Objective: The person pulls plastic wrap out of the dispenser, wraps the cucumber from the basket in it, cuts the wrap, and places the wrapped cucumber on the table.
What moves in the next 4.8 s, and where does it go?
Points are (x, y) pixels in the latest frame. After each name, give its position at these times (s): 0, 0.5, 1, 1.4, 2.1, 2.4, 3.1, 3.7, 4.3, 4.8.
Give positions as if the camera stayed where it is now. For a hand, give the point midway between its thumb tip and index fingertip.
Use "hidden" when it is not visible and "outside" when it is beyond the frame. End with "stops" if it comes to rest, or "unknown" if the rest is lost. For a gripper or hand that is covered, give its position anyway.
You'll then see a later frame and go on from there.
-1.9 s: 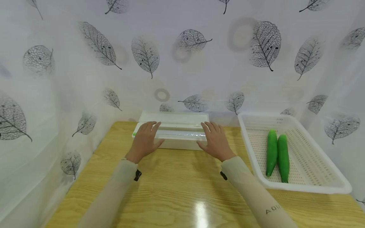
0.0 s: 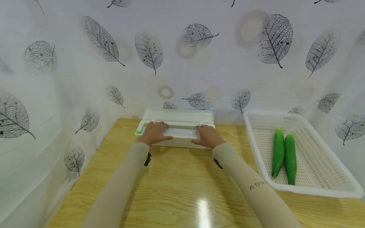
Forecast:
left hand: (170, 133) (170, 131) (164, 130) (162, 129) (162, 127) (161, 126) (168, 128) (171, 127) stops
right hand: (194, 136) (193, 134) (200, 132) (200, 131) (202, 129) (198, 131) (198, 130) (196, 131) (181, 130) (184, 128)

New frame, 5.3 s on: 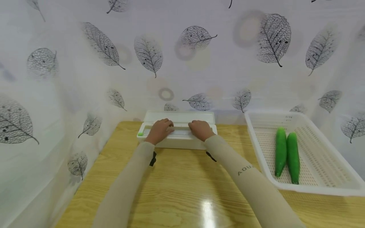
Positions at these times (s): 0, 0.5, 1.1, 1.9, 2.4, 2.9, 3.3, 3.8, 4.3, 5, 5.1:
left hand: (173, 129) (166, 129) (164, 128) (165, 128) (164, 128) (163, 131) (160, 132) (154, 130) (153, 131) (151, 128) (150, 125)
right hand: (191, 129) (191, 126) (193, 124) (191, 131) (199, 131) (198, 130) (198, 128) (198, 128) stops

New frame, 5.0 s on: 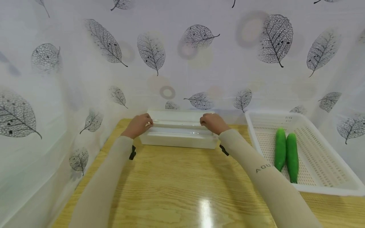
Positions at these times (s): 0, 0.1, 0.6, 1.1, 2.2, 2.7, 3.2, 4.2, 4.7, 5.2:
clear plastic wrap sheet: (178, 129) (178, 129) (180, 130) (180, 129) (178, 128) (178, 126) (178, 125) (177, 120) stops
left hand: (152, 126) (151, 123) (166, 128) (165, 131) (151, 128) (152, 122) (151, 118) (148, 109) (147, 107) (145, 106)
right hand: (200, 125) (200, 125) (200, 124) (200, 124) (201, 120) (201, 119) (203, 116) (204, 107) (204, 104) (205, 103)

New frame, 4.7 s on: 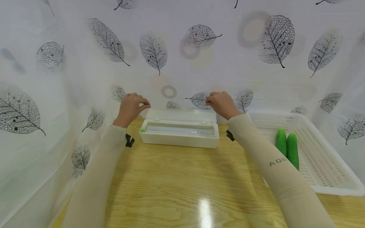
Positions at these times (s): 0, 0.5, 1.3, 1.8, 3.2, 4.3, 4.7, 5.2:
clear plastic wrap sheet: (179, 118) (178, 117) (178, 117) (177, 117) (175, 130) (177, 160) stops
left hand: (149, 106) (147, 105) (142, 105) (139, 106) (129, 134) (142, 190) (155, 188) (186, 189)
right hand: (206, 103) (207, 102) (209, 100) (210, 100) (210, 126) (209, 196) (208, 202) (208, 183)

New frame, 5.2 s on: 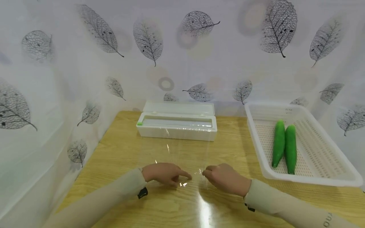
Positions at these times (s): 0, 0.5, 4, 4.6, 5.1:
green cucumber: hidden hidden (292, 137) (277, 119) (234, 121)
left hand: (184, 183) (187, 184) (200, 190) (200, 190) (194, 188)
right hand: (205, 177) (206, 167) (291, 131) (269, 113) (226, 118)

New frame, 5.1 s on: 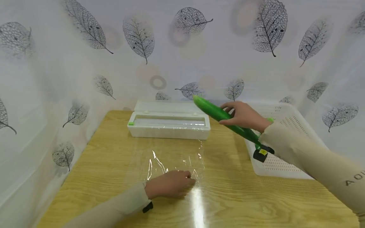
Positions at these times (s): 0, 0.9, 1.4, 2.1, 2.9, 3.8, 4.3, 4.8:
green cucumber: (228, 120) (167, 146) (162, 158) (162, 166) (166, 166) stops
left hand: (189, 188) (129, 162) (144, 159) (147, 169) (147, 170) (157, 170) stops
right hand: (219, 117) (165, 148) (160, 160) (158, 168) (190, 167) (193, 174) (197, 182) (196, 185)

